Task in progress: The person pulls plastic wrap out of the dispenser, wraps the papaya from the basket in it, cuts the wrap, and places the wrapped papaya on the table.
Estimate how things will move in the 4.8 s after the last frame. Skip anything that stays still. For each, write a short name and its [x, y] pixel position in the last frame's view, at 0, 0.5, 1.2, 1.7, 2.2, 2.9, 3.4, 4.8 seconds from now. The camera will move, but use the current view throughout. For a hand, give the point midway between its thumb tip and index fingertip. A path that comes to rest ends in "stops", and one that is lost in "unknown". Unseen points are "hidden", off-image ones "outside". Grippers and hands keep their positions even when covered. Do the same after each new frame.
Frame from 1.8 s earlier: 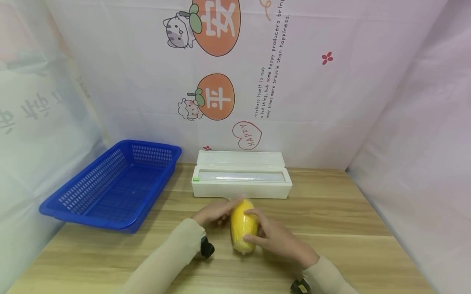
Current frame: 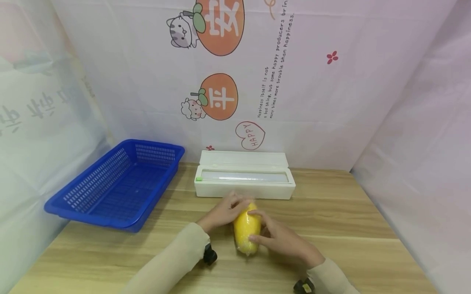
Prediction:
left hand: [256, 201] [255, 212] [253, 214] [250, 218] [249, 219] [245, 213] [245, 213] [249, 219]
right hand: [254, 225] [255, 223] [258, 218] [256, 215] [255, 220] [255, 220] [255, 219] [256, 213]

